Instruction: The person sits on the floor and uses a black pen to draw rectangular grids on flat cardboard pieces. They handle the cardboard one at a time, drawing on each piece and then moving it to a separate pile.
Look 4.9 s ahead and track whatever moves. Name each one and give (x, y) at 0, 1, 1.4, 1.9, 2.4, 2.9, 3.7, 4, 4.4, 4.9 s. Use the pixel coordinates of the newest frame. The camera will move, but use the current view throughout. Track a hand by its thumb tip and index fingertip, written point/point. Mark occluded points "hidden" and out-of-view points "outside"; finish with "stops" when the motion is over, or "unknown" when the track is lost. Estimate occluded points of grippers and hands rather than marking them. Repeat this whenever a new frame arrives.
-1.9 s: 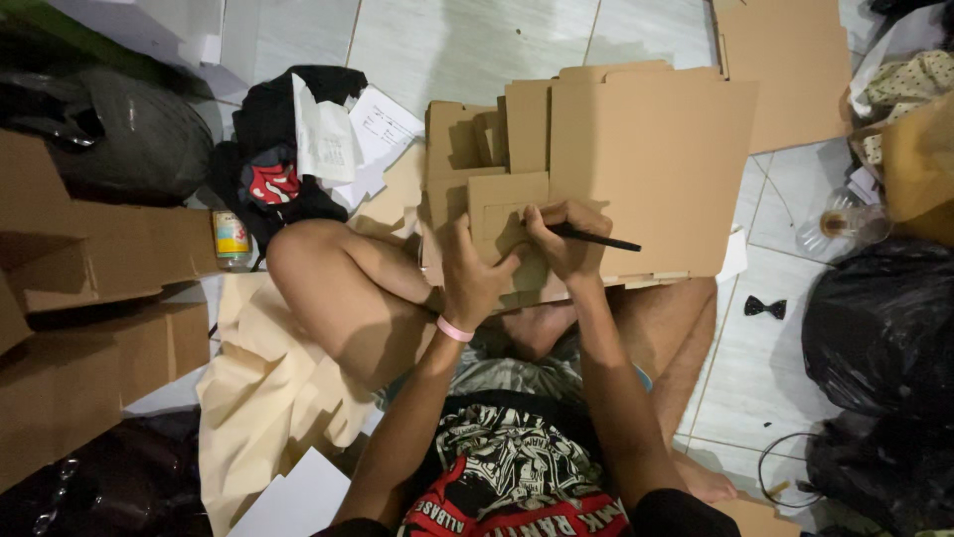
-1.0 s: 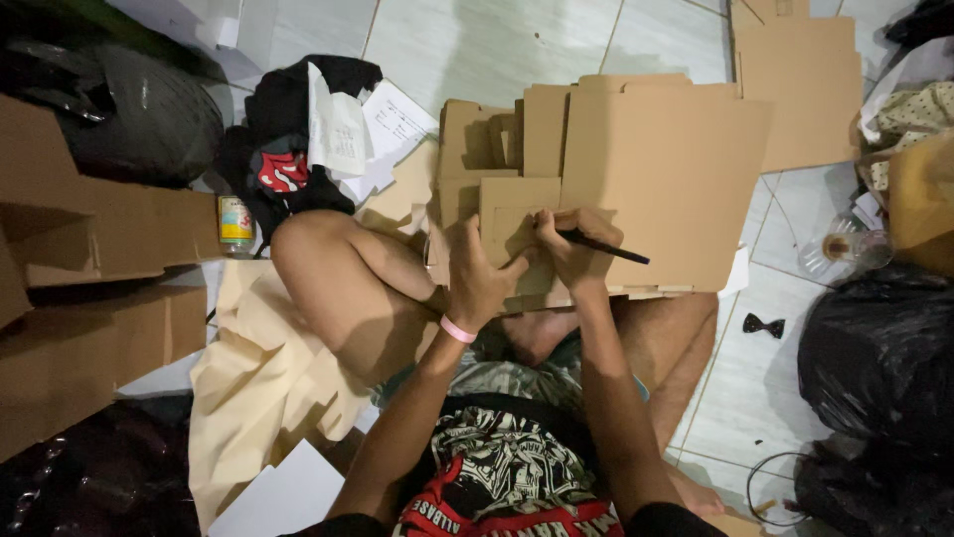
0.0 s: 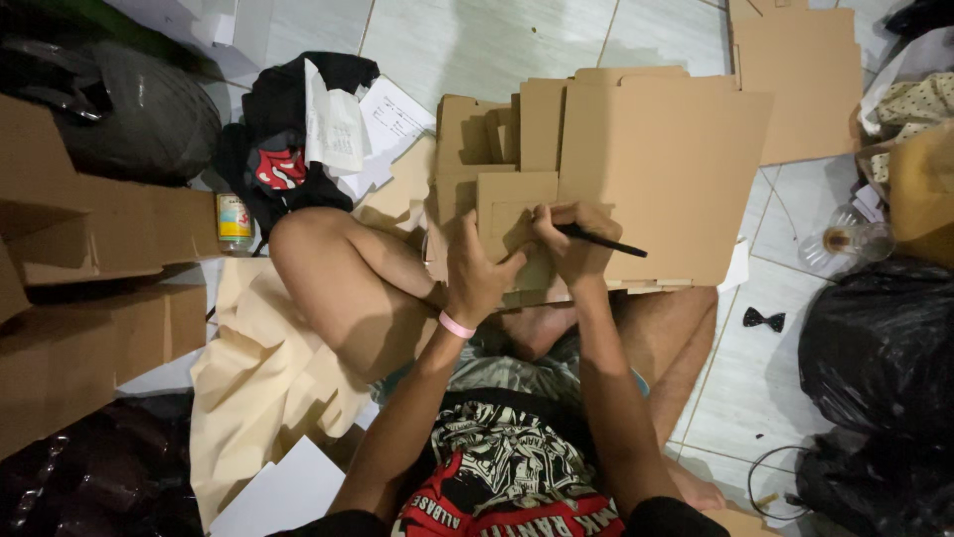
black pen: (599, 240) (561, 235) (584, 233) (613, 232) (625, 242) (629, 233) (634, 233) (632, 247) stops
flat cardboard piece: (644, 188) (649, 231) (671, 221) (733, 226) stops
flat cardboard piece: hidden (561, 153) (561, 152) (619, 157) (631, 165) (631, 152) (636, 157) (642, 165) stops
left hand: (526, 251)/(483, 207) (478, 261)/(424, 234) (500, 246)/(455, 215) (516, 241)/(477, 206) (533, 247)/(512, 203) (538, 236)/(519, 200) stops
right hand: (544, 204)/(555, 219) (503, 207)/(511, 218) (521, 202)/(533, 215) (555, 202)/(565, 219) (566, 208)/(575, 218) (568, 202)/(577, 215) (573, 204)/(584, 219) (571, 217)/(581, 229) stops

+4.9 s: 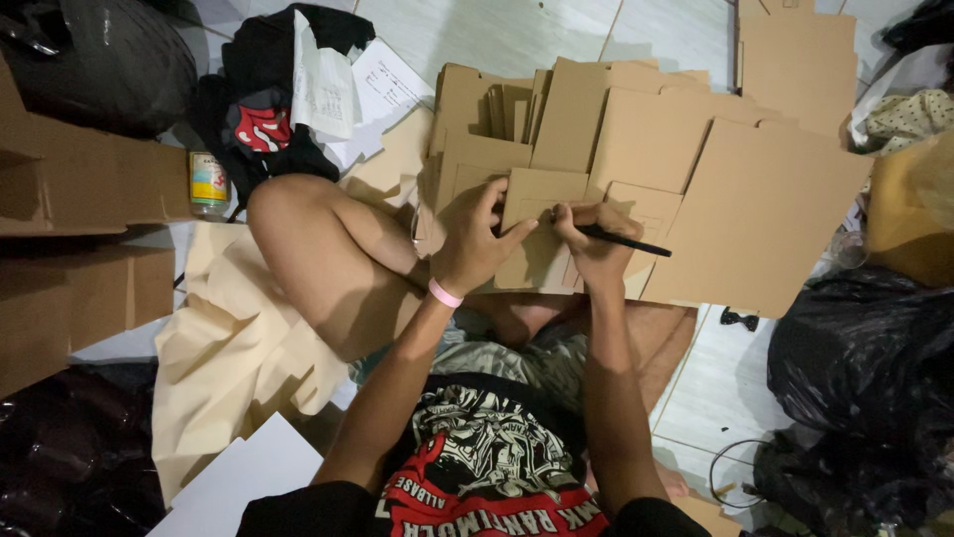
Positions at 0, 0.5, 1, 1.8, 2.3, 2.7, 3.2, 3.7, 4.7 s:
black pen: (620, 240) (622, 241) (626, 241) (629, 242) (638, 238) (632, 239) (650, 247) (566, 280) (607, 262)
flat cardboard piece: (644, 152) (645, 152) (646, 154) (647, 157) (647, 158) (647, 158) (643, 154) (640, 156) (705, 194)
flat cardboard piece: (572, 116) (572, 116) (572, 116) (572, 116) (572, 116) (572, 116) (572, 116) (572, 116) (617, 174)
left hand: (535, 221)/(519, 183) (535, 221)/(519, 182) (535, 221)/(521, 184) (537, 223)/(521, 185) (536, 223)/(521, 184) (529, 218)/(520, 186) (490, 219)/(439, 162) (501, 233)/(440, 152) (532, 253)/(497, 195)
right hand: (562, 204)/(570, 216) (566, 204)/(574, 219) (567, 206)/(575, 220) (571, 205)/(579, 221) (574, 205)/(582, 225) (574, 207)/(582, 224) (594, 205)/(604, 222) (524, 250)/(537, 248) (548, 213)/(559, 228)

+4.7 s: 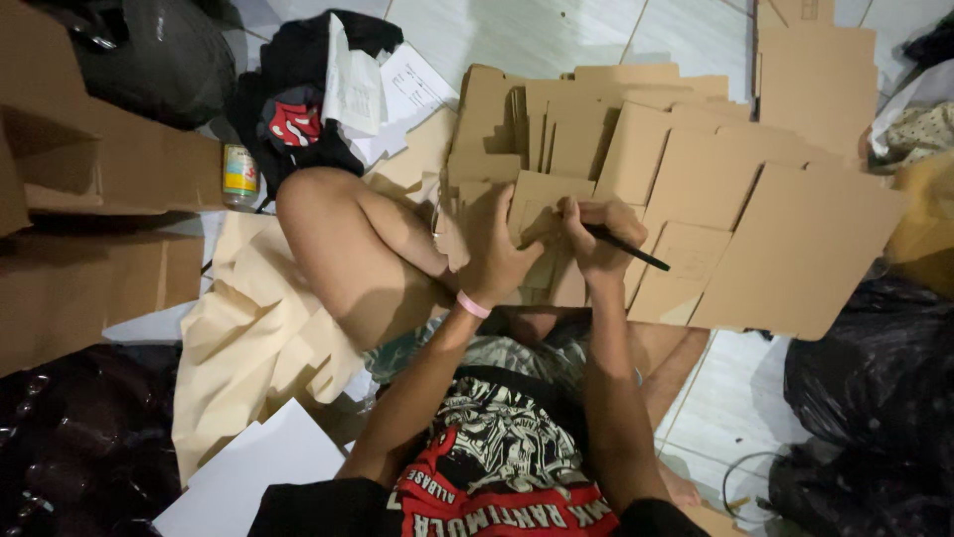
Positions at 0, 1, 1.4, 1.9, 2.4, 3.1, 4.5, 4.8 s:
black pen: (623, 246) (633, 237) (631, 236) (634, 237) (626, 251) (627, 245) (634, 245) (644, 246)
flat cardboard piece: (635, 164) (650, 158) stops
right hand: (567, 197)/(577, 212) (582, 192)/(589, 208) (579, 191)/(586, 208) (582, 194)/(589, 210) (579, 203)/(586, 215) (579, 200)/(585, 215) (586, 203)/(590, 219) (587, 203)/(591, 217)

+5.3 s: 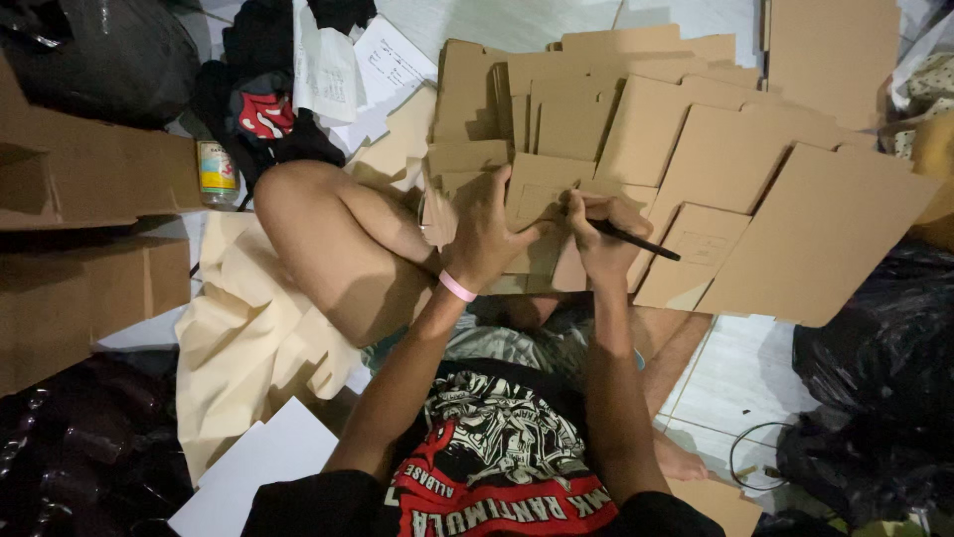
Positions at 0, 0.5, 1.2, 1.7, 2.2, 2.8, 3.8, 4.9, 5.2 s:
black pen: (630, 239) (626, 239) (656, 253) (593, 257) (603, 224) (604, 213) (604, 207) (599, 222) (594, 222)
flat cardboard piece: (642, 139) (643, 139) (654, 138) (673, 144) (717, 143) stops
flat cardboard piece: hidden hidden (578, 150) (578, 150) (616, 150) (621, 132) stops
left hand: (548, 224)/(511, 164) (548, 224)/(511, 161) (550, 301)/(511, 237) (517, 312)/(469, 253) (517, 257)/(458, 188) (518, 230)/(484, 211) stops
right hand: (572, 194)/(578, 210) (575, 193)/(579, 209) (593, 208)/(599, 228) (534, 221)/(544, 233) (543, 180)/(554, 195) (545, 167)/(553, 183) (546, 164)/(552, 176) (541, 175)/(545, 186) (538, 176)/(544, 189)

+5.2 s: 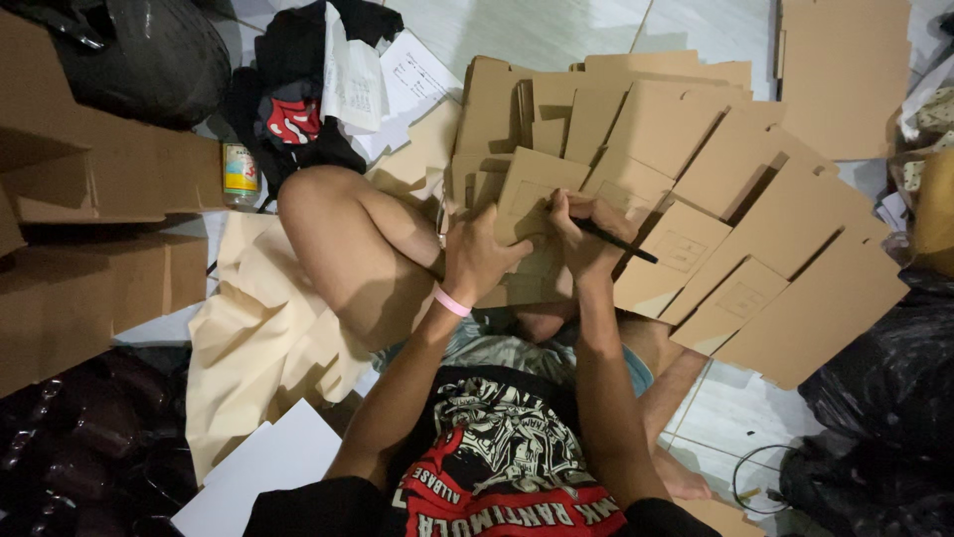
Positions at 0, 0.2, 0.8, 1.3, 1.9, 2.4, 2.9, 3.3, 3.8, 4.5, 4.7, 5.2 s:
black pen: (613, 239) (622, 240) (616, 236) (617, 236) (625, 237) (619, 235) (734, 325) (827, 387) (838, 365) (860, 322) (943, 361) (875, 293)
flat cardboard piece: (805, 309) (805, 309) (805, 309) (805, 309) (805, 309) (805, 309) (805, 309) (793, 318) (787, 280) (783, 239) (892, 228) (764, 181)
flat cardboard piece: (641, 149) (642, 150) (642, 150) (643, 151) (644, 151) (644, 149) (659, 163) (651, 151) (651, 151) hidden hidden hidden
left hand: (532, 242)/(509, 218) (535, 244)/(510, 218) (535, 242)/(509, 221) (535, 242)/(509, 215) (536, 242)/(509, 218) (535, 240)/(505, 217) (545, 241)/(506, 221) (570, 252)/(528, 211) (655, 258)/(597, 207) (636, 307)/(602, 245) (620, 261)/(602, 172) (594, 214)/(534, 107)
right hand: (560, 192)/(565, 205) (565, 192)/(570, 205) (565, 192)/(571, 206) (565, 193)/(569, 205) (566, 193)/(573, 210) (567, 193)/(574, 210) (676, 270)/(680, 269) (846, 361)/(843, 367) (847, 298)/(825, 301) (839, 288)/(882, 266) (939, 310)/outside (887, 238)/(929, 225)

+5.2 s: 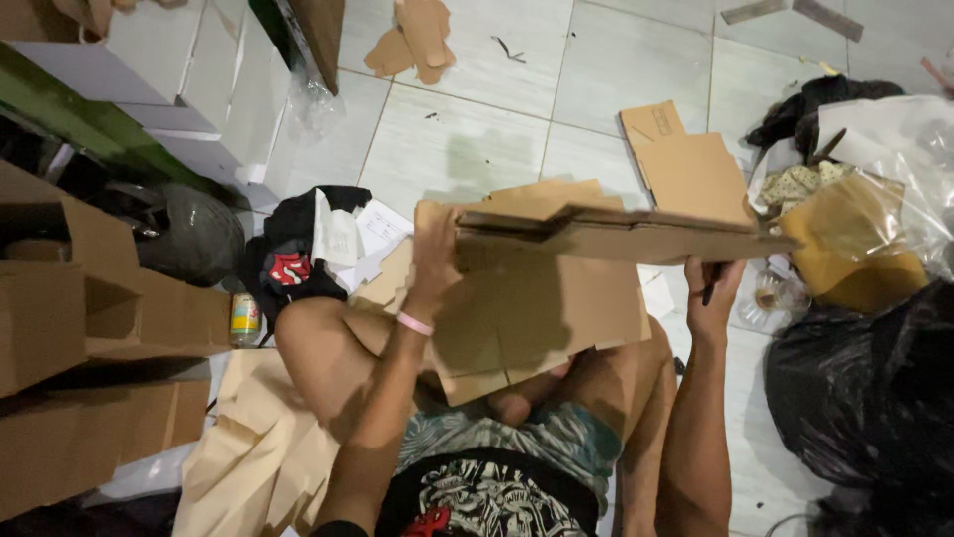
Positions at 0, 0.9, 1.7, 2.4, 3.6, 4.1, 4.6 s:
black pen: (710, 283) hidden (596, 262) (560, 260) (638, 208) (636, 227) (573, 256)
flat cardboard piece: (634, 239) (779, 185) (686, 170) stops
stack of flat cardboard: (537, 306) (548, 266) (505, 274) (465, 275) (509, 199) (461, 175) (461, 175)
flat cardboard piece: hidden (558, 269) (525, 269) (495, 267) (541, 208) (548, 235) (566, 211)
left hand: (495, 260)/(438, 198) (485, 349)/(428, 316) (431, 314)/(397, 281) (416, 276)/(372, 234) (458, 256)/(425, 235) (438, 265)/(450, 263) (454, 240)/(431, 217)
right hand: (694, 243)/(718, 231) (811, 248)/(808, 235) (579, 260)/(593, 255) (537, 241)/(555, 253) (620, 204)/(624, 198) (631, 206)/(632, 206) (582, 243)/(546, 245)

